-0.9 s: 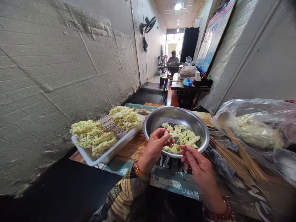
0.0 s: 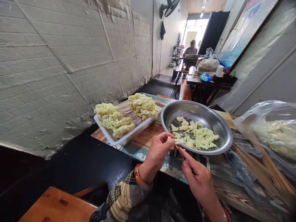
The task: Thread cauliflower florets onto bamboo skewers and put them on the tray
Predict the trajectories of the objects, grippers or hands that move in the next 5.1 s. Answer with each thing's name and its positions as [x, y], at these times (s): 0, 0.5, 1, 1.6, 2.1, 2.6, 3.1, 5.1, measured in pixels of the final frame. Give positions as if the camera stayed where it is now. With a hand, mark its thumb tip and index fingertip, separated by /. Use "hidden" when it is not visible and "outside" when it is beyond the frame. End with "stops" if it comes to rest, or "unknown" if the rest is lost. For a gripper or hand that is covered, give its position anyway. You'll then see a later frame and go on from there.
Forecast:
bamboo skewer: [184, 158] [176, 158] [175, 159] [173, 160] [174, 160] [177, 160] [177, 157] [216, 149]
cauliflower floret: [172, 142] [166, 144] [166, 145] [167, 150] [169, 150] [172, 150] [174, 150] [213, 152]
left hand: [177, 141]/[176, 140] [169, 143]/[166, 143] [169, 144]/[166, 144] [170, 149]/[167, 150] [171, 150]/[167, 149] [172, 151]/[170, 150] [173, 151]/[173, 151] unknown
right hand: [183, 162]/[177, 148] [177, 164]/[170, 150] [176, 164]/[170, 151] [176, 165]/[169, 155] [176, 166]/[171, 154] [180, 167]/[173, 155] [180, 163]/[176, 163] [219, 160]/[210, 157]

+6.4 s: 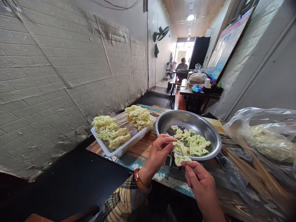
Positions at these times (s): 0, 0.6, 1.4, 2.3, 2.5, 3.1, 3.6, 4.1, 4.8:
bamboo skewer: [183, 154] [179, 156] [178, 158] [177, 163] [178, 163] [177, 163] [178, 164] [180, 159] [179, 157]
cauliflower floret: [181, 160] [178, 161] [177, 163] [176, 164] [176, 164] [176, 164] [177, 164] [176, 160] [177, 154]
left hand: [176, 144]/[178, 142] [174, 147]/[171, 139] [173, 149]/[171, 147] [172, 147]/[170, 149] [173, 148]/[171, 150] [173, 149]/[174, 152] [173, 152]/[175, 157] [175, 151]/[175, 158] [179, 145]/[179, 148]
right hand: [184, 166]/[180, 166] [181, 167]/[177, 167] [180, 168]/[177, 170] [180, 169]/[176, 170] [180, 169]/[176, 171] [181, 170]/[177, 171] [183, 170]/[178, 171] [180, 162]/[177, 165] [183, 162]/[177, 161]

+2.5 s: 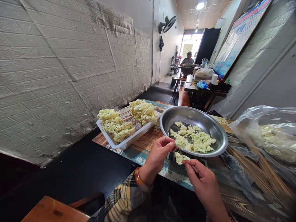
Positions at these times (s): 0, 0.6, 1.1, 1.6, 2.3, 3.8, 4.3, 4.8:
bamboo skewer: [182, 158] [182, 157] [183, 159] [184, 154] [184, 152] [212, 134] [211, 135] hidden
cauliflower floret: [181, 158] [181, 159] [181, 159] [181, 155] [182, 149] [206, 143] [206, 142] hidden
cauliflower floret: [181, 142] [181, 143] [180, 143] [183, 145] [187, 141] [206, 136] [206, 136] hidden
cauliflower floret: hidden hidden hidden hidden hidden [191, 137] [192, 130] [187, 133]
left hand: [178, 143]/[176, 145] [179, 144]/[180, 147] [179, 147]/[180, 151] [180, 146]/[180, 152] [185, 140]/[185, 143] [192, 144]/[191, 145] [191, 128]/[191, 127] [189, 134]/[185, 129]
right hand: [185, 164]/[181, 165] [186, 165]/[181, 166] [187, 164]/[182, 166] [185, 157]/[182, 160] [188, 157]/[182, 156] [214, 141]/[207, 141] [214, 143]/[206, 143] unknown

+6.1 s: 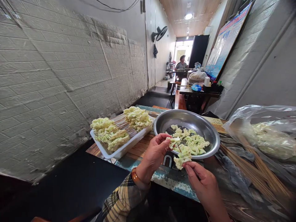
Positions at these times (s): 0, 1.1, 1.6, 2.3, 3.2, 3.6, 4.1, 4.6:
bamboo skewer: [182, 158] [181, 161] [180, 161] [180, 161] [182, 166] [183, 168] stops
cauliflower floret: [180, 163] [179, 165] [178, 164] [178, 165] [180, 168] [181, 170] stops
cauliflower floret: [185, 154] [183, 155] [182, 155] [182, 156] [184, 159] [186, 161] stops
cauliflower floret: [174, 142] [173, 141] [171, 142] [170, 143] [173, 147] [176, 151] [179, 157] [179, 156]
left hand: [173, 140]/[171, 138] [173, 145]/[172, 139] [172, 146]/[171, 139] [172, 147]/[170, 140] [170, 147]/[170, 145] [173, 152]/[173, 151] [175, 159]/[176, 156] [175, 158]/[176, 156]
right hand: [186, 166]/[181, 168] [185, 168]/[180, 169] [185, 168]/[179, 170] [183, 168]/[178, 170] [185, 173]/[181, 173] [186, 174]/[181, 174] [187, 176]/[182, 177] [186, 175]/[181, 177]

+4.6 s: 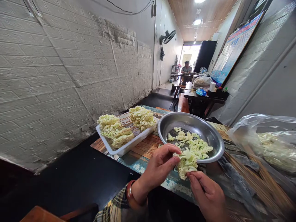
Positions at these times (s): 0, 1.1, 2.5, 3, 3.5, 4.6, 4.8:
bamboo skewer: [187, 171] [184, 166] [201, 135] [199, 136] [195, 141] [192, 144] [191, 145]
cauliflower floret: [184, 172] [179, 162] [198, 134] [197, 136] [192, 141] [189, 144] [188, 145]
cauliflower floret: [190, 165] [184, 156] [200, 130] [198, 132] [194, 136] [191, 138] [190, 138]
cauliflower floret: [185, 157] [181, 150] [199, 126] [197, 128] [191, 131] [188, 134] [188, 134]
cauliflower floret: hidden hidden hidden [175, 136] [186, 122] stops
left hand: [181, 158]/[182, 157] [181, 147]/[178, 148] [174, 133]/[175, 135] [172, 135]/[173, 137] [187, 123]/[182, 126] [185, 123]/[180, 127] [185, 124]/[179, 128]
right hand: [190, 176]/[184, 179] [187, 174]/[180, 171] [203, 136]/[197, 138] [201, 138]/[195, 140] [199, 143]/[193, 148] [196, 147]/[190, 151] [195, 147]/[190, 150]

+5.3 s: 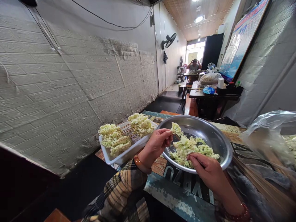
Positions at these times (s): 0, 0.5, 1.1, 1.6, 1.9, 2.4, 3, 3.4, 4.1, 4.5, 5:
left hand: [175, 133]/[171, 137] [175, 133]/[170, 137] [174, 134]/[171, 137] [174, 135]/[171, 138] [173, 133]/[169, 138] [174, 135]/[168, 140] [174, 136]/[172, 142] [172, 136]/[165, 143] [175, 138]/[170, 143] stops

